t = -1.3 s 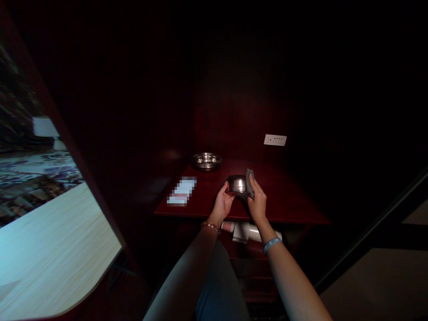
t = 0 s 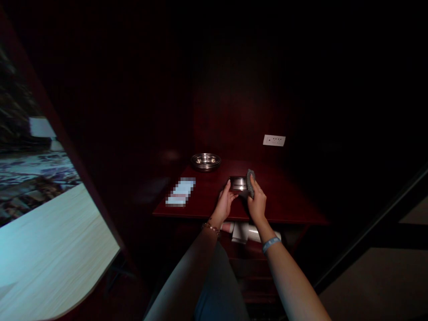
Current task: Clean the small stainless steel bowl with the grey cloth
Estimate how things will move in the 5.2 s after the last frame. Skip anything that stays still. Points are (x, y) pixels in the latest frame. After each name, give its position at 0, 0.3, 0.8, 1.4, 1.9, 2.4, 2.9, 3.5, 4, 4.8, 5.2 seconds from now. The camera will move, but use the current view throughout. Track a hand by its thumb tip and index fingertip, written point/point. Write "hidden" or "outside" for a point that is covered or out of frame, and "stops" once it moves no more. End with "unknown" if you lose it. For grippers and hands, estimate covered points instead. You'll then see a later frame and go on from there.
small stainless steel bowl: (239, 185) (239, 186) (239, 186) (238, 186) (237, 186) (238, 185) (239, 186) (238, 186) (233, 185) (231, 192) (231, 192)
left hand: (231, 184)/(235, 183) (234, 186)/(236, 186) (230, 184)/(233, 183) (235, 186)/(238, 188) (228, 183)/(231, 181) (237, 187)/(239, 189) (233, 185)/(237, 188) (240, 187)/(241, 190) (223, 183)/(227, 179) stops
right hand: (253, 197)/(251, 176) (252, 197)/(250, 176) (252, 196)/(251, 176) (252, 196)/(250, 177) (252, 196)/(250, 177) (251, 195)/(250, 177) (251, 194)/(250, 177) (253, 196)/(250, 177) (247, 196)/(246, 176) (248, 196)/(242, 179) (248, 197)/(240, 180)

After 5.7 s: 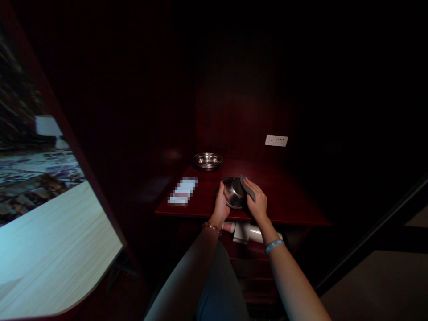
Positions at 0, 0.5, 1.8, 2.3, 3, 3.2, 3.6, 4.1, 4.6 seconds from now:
right hand: (250, 195)/(243, 181) (248, 194)/(242, 181) (247, 192)/(240, 181) (245, 192)/(239, 182) (243, 194)/(235, 185) (242, 195)/(235, 186) (243, 195)/(235, 188) (245, 197)/(235, 190) (246, 198)/(237, 190)

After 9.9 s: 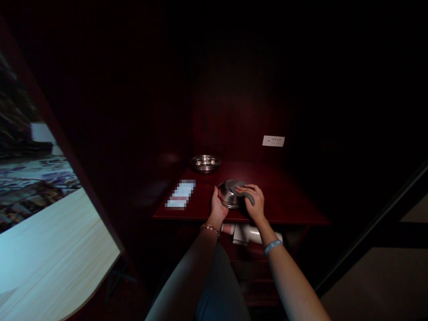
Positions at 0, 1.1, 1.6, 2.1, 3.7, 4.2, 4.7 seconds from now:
small stainless steel bowl: (229, 194) hidden hidden hidden (235, 196) stops
grey cloth: (240, 190) (247, 189) (244, 188) (234, 191) (252, 206) (256, 202) (254, 190)
right hand: (246, 196)/(237, 193) (251, 188)/(247, 187) (246, 191)/(240, 183) (235, 199)/(226, 190) (253, 215)/(247, 201) (257, 205)/(253, 195) (255, 187)/(249, 189)

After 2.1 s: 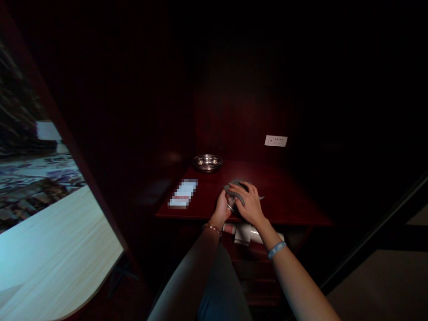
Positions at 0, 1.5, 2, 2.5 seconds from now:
grey cloth: (236, 191) (255, 205) (259, 202) (256, 190)
right hand: (237, 198)/(228, 190) (256, 215)/(250, 201) (260, 205)/(255, 195) (257, 187)/(252, 188)

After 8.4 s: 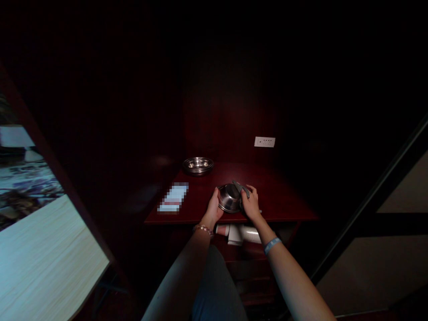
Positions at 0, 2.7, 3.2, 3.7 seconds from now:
grey cloth: (241, 190) (240, 191) (234, 193) (232, 194)
right hand: (243, 191)/(239, 186) (242, 193)/(237, 187) (235, 198)/(229, 186) (229, 207)/(222, 196)

